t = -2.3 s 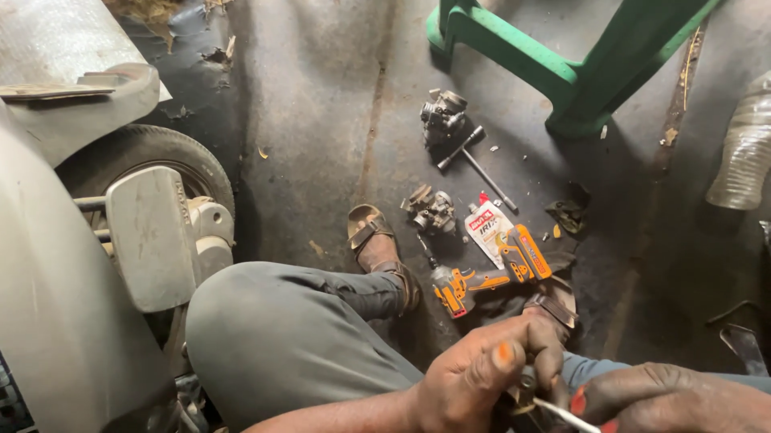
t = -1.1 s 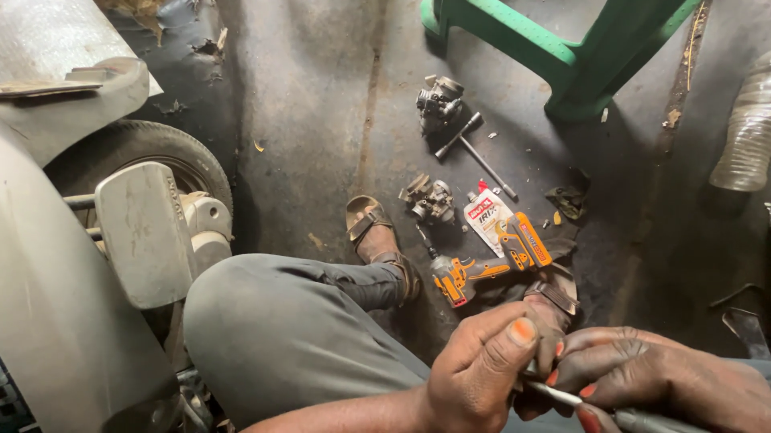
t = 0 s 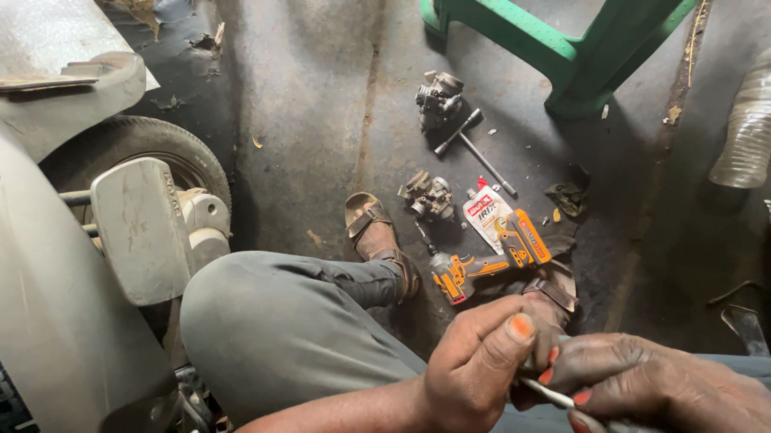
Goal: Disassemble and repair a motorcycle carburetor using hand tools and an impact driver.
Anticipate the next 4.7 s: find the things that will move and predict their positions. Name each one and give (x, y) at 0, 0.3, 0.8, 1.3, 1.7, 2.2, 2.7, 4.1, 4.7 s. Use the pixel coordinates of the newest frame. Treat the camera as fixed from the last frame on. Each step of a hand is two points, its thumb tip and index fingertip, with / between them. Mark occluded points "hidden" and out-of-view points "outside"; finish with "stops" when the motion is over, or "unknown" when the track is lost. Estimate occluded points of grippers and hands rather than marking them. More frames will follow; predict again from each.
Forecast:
flathead screwdriver with dark handle: (602, 420) (604, 421) (607, 417) (605, 419) (580, 384) (557, 351) (539, 325) (762, 402) (710, 393)
small gray metal carburetor part: (520, 385) (519, 383) (523, 378) (525, 375) hidden hidden hidden (527, 354) (523, 343)
left hand: (525, 322)/(538, 372) (525, 320)/(535, 368) (526, 317)/(534, 364) (529, 312)/(534, 362) (499, 290)/(509, 265) (515, 252)/(528, 272) (513, 262)/(526, 275) (517, 295)/(553, 339) (527, 288)/(539, 343)
right hand: (577, 414)/(593, 393) (581, 424)/(593, 401) (579, 414)/(586, 394) (570, 408)/(575, 390) (576, 336)/(556, 337) (587, 310)/(571, 311) (564, 329)/(566, 329) outside/(745, 394) (643, 372)/(668, 347)

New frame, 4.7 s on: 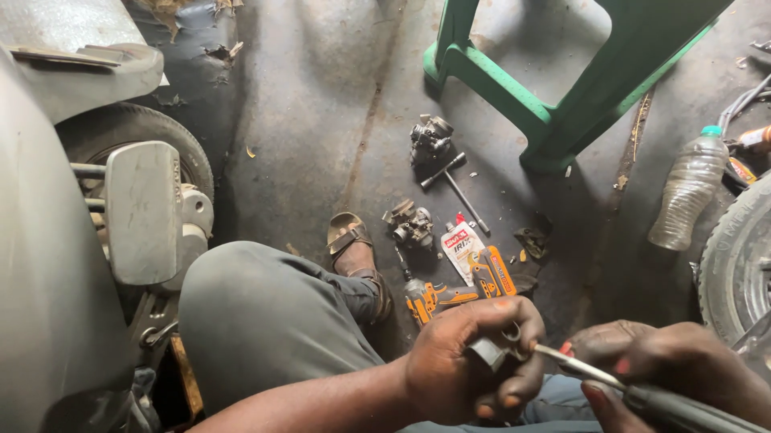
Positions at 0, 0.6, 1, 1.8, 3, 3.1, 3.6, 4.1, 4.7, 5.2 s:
flathead screwdriver with dark handle: (651, 398) (630, 404) (612, 410) (607, 410) (583, 427) (581, 428) (581, 429) (575, 431) (587, 429) (652, 411)
small gray metal carburetor part: (499, 349) (503, 363) (500, 358) (500, 364) (512, 373) (513, 374) (518, 370) (518, 365) (523, 367) (511, 371)
left hand: (505, 299)/(514, 348) (518, 317)/(533, 357) (515, 316)/(526, 347) (511, 315)/(530, 347) (493, 316)/(537, 352) (491, 319)/(536, 351) (495, 342)/(528, 346) (495, 343)/(526, 341) (500, 338)/(532, 342) (489, 315)/(529, 343)
right hand: (596, 382)/(619, 357) (562, 377)/(577, 364) (547, 399)/(564, 366) (560, 393)/(571, 372) outside/(583, 406) outside/(582, 405) outside/(576, 406) outside/(564, 402) outside/(570, 397) (619, 419)/(609, 387)

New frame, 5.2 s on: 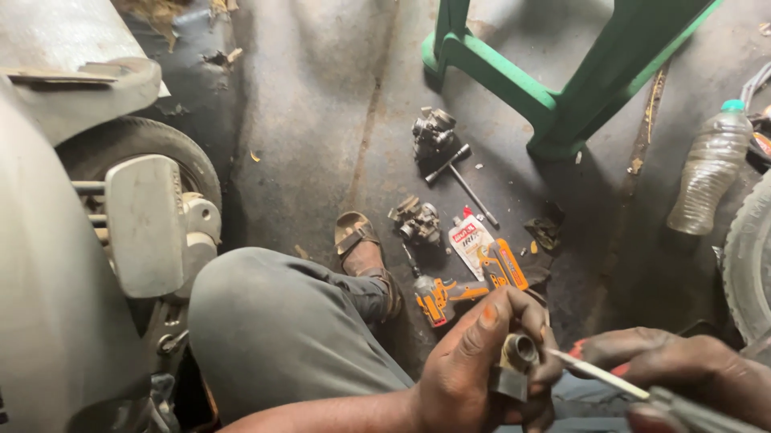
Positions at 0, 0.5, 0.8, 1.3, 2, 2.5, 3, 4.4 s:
flathead screwdriver with dark handle: (669, 403) (640, 405) (648, 411) (616, 404) (608, 400) (627, 400) (615, 409) (622, 414)
small gray metal carburetor part: (514, 364) (521, 377) (523, 357) (524, 348) (535, 362) (533, 357) (524, 357) (523, 355)
left hand: (490, 309)/(533, 335) (513, 344)/(520, 356) (505, 309)/(523, 335) (544, 346)/(551, 336) (529, 317)/(538, 338) (523, 312)/(538, 340) (515, 314)/(541, 337) (519, 321)/(544, 341)
right hand: (634, 411)/(622, 379) (665, 418)/(651, 387) (612, 415)/(631, 378) (573, 406)/(572, 376) (558, 374)/(575, 371) (564, 366)/(579, 358) (560, 380)/(575, 368) (563, 395)/(580, 363)

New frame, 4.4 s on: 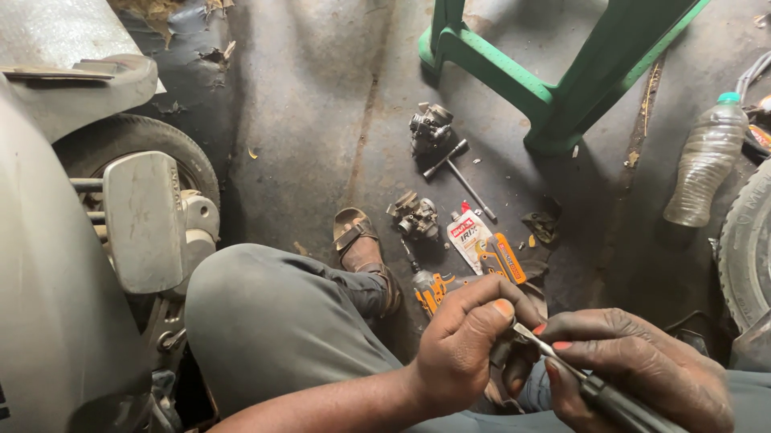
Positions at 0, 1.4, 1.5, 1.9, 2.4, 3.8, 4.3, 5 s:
flathead screwdriver with dark handle: (602, 395) (655, 320) (641, 295) (613, 275) (583, 304) (673, 356) (647, 359) (584, 358)
small gray metal carburetor part: (508, 342) (508, 310) (518, 301) hidden hidden (528, 302) (533, 297) (521, 292)
left hand: (504, 308)/(528, 327) (490, 292)/(512, 296) (500, 291)/(524, 281) (543, 305)/(557, 274) (513, 262)/(514, 270) (514, 264)/(544, 296) (518, 259)/(548, 303) (510, 263)/(540, 283)
right hand: (547, 379)/(561, 347) (591, 303)/(595, 294) (582, 281)/(585, 273) (555, 269)/(564, 268) (560, 302)/(558, 276) (580, 334)/(595, 309) (568, 327)/(599, 308) (539, 331)/(570, 305)

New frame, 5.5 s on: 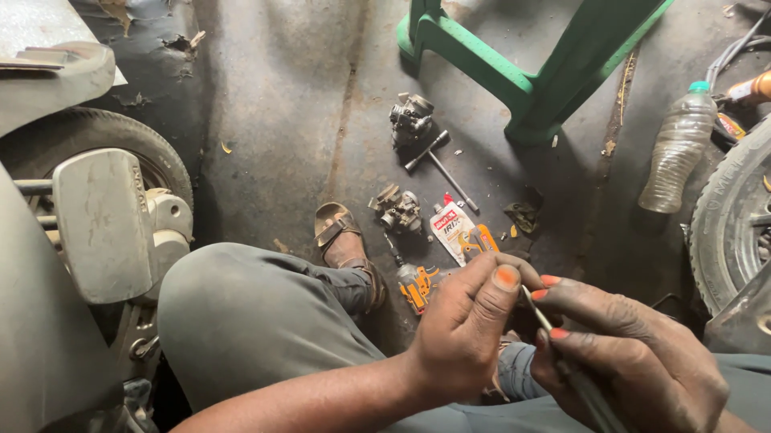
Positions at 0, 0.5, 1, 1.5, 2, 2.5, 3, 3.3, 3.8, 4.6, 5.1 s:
flathead screwdriver with dark handle: (581, 380) (593, 371) (636, 378) (650, 371) (620, 386) (637, 394) (667, 397) (663, 396) (650, 404) (652, 322) (651, 352)
small gray metal carburetor part: (518, 303) (512, 302) (514, 304) (527, 323) (522, 319) (515, 320) (526, 327) (523, 331) (531, 336) (522, 340) (532, 332)
left hand: (511, 274)/(539, 291) (500, 270)/(533, 288) (498, 269)/(534, 293) (508, 287)/(542, 303) (511, 291)/(543, 310) (509, 290)/(526, 313) (514, 300)/(533, 323) (521, 306)/(525, 326) (527, 313)/(535, 326) (499, 299)/(537, 342) (515, 311)/(521, 312)
right hand: (534, 333)/(569, 319) (529, 335)/(557, 315) (538, 332)/(576, 321) (556, 339)/(590, 320) (565, 347)/(568, 308) (555, 344)/(590, 334) (569, 359)/(592, 345) (575, 360)/(599, 343) (572, 366)/(596, 349) (581, 316)/(589, 301) (578, 334)/(555, 301)

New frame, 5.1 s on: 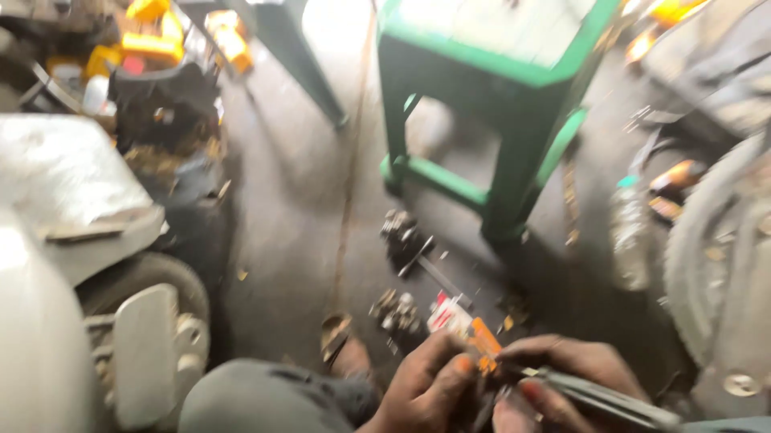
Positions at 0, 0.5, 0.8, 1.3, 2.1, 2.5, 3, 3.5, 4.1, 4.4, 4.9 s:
flathead screwdriver with dark handle: (590, 395) (563, 387) (560, 387) (594, 372) (604, 375) (596, 378) (595, 406) (578, 404) (483, 324) (507, 359) hidden
small gray metal carburetor part: (484, 385) hidden hidden hidden (468, 350) (455, 363) (463, 368) (469, 370) (404, 304) (398, 293) (388, 274)
left hand: (466, 367)/(476, 369) (465, 359)/(473, 358) (449, 341)/(470, 357) (490, 386)/(492, 388) (455, 342)/(476, 321) (442, 329)/(479, 338) (439, 314)/(488, 360) (455, 332)/(489, 364) (419, 304)/(429, 301) (376, 276)/(399, 290) (398, 282)/(409, 261)
right hand: (529, 385)/(509, 358) (519, 383)/(505, 355) (525, 389)/(501, 346) (539, 376)/(517, 379) (544, 371)/(524, 351) (530, 377)/(526, 360) (521, 396)/(518, 378) (517, 402)/(514, 383) (497, 344)/(499, 325) (517, 379)/(518, 367) (489, 394)/(492, 388)

